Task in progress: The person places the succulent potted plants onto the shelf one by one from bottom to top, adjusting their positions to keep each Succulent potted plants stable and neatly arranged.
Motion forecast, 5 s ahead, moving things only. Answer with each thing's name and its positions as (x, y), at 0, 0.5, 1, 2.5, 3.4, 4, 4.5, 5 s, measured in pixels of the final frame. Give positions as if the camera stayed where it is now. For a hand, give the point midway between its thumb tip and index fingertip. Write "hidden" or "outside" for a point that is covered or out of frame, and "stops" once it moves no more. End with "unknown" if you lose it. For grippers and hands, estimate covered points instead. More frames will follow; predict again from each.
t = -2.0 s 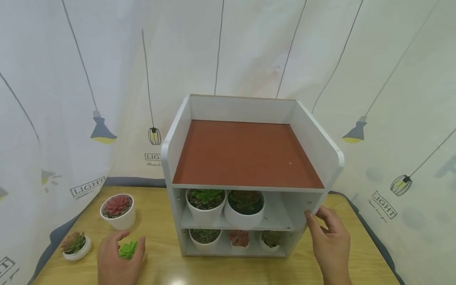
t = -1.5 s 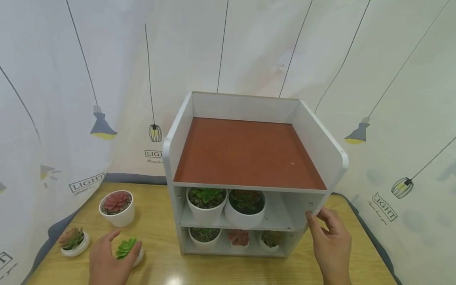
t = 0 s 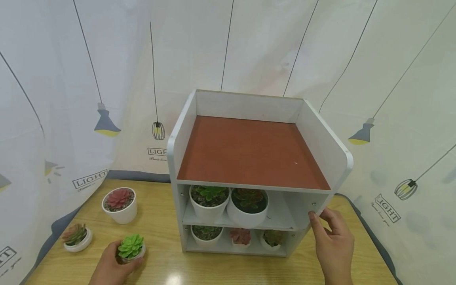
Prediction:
bright green succulent in small white pot: (133, 249) (134, 245) (134, 241) (144, 233) (175, 240) (204, 242) (219, 244) (239, 242)
left hand: (141, 244) (141, 241) (142, 237) (151, 231) (182, 236) (206, 237) (221, 239) (237, 237)

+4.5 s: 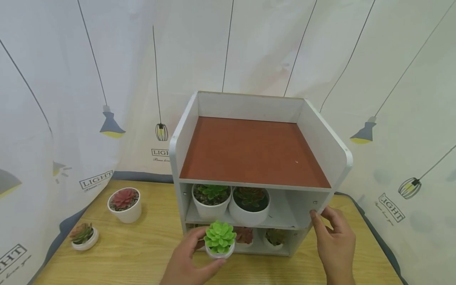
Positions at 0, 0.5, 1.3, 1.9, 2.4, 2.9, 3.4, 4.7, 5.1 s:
bright green succulent in small white pot: (220, 241) (239, 238) (272, 239) (288, 235) (292, 231) (294, 228) (294, 226) (294, 216) (295, 216)
left hand: (223, 237) (239, 235) (269, 236) (284, 234) (288, 230) (290, 227) (288, 226) (285, 218) (290, 226)

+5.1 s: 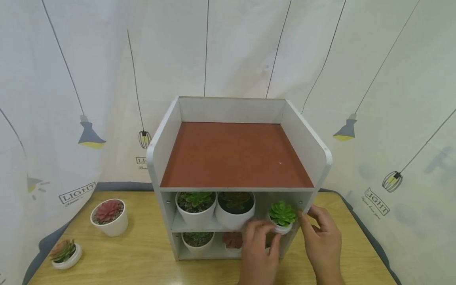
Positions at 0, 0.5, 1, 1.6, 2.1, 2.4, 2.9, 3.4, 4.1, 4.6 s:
left hand: (277, 228) (277, 231) (275, 229) (272, 237) (250, 236) (220, 231) (175, 218) (151, 210) (129, 205) (118, 207)

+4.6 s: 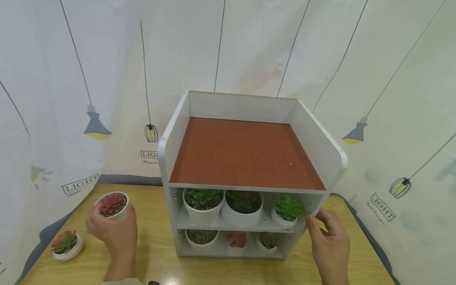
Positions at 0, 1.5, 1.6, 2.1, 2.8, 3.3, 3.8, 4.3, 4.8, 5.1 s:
red succulent in tall white pot: (113, 207) (112, 207) (111, 208) (109, 208) (109, 204) (112, 199) (119, 193) (120, 189) (122, 189) (125, 190)
left hand: (122, 201) (119, 206) (120, 206) (119, 205) (119, 202) (122, 197) (129, 191) (130, 186) (131, 186) (136, 188)

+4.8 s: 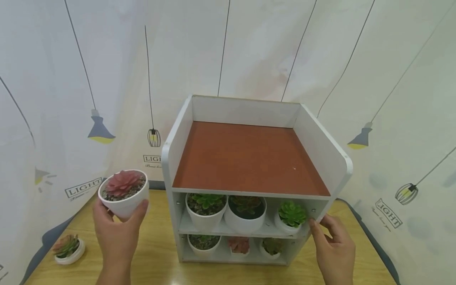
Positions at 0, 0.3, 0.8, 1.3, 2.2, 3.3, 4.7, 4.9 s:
red succulent in tall white pot: (125, 193) (128, 194) (139, 199) (138, 203) (154, 206) (200, 176) (222, 157) (223, 154)
left hand: (134, 190) (139, 193) (147, 197) (147, 200) (164, 206) (209, 178) (218, 160) (217, 159)

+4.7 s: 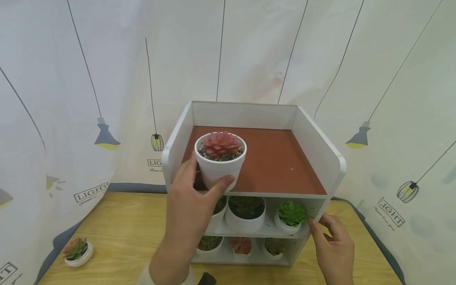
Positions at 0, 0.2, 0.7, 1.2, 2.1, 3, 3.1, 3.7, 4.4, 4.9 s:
left hand: (217, 163) (216, 162) (214, 165) (211, 172) (167, 197) (131, 206) (127, 206) (104, 207) (93, 215) (85, 226)

